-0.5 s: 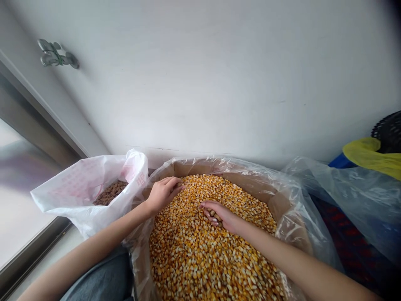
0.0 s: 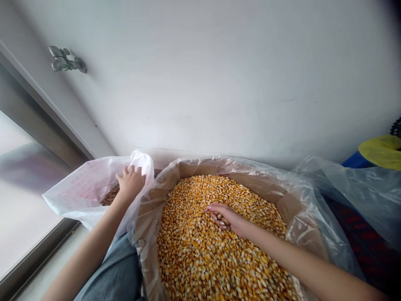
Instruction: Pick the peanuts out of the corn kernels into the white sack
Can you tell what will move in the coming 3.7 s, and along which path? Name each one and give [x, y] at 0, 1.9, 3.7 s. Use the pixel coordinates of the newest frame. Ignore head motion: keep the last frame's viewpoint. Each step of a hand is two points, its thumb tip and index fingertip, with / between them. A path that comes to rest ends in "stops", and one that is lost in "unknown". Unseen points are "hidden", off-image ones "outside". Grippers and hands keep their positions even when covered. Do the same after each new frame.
yellow corn kernels: [219, 242] [213, 252] [210, 253]
left hand: [144, 172]/[141, 168] [186, 188]/[186, 185] [191, 191]/[194, 191]

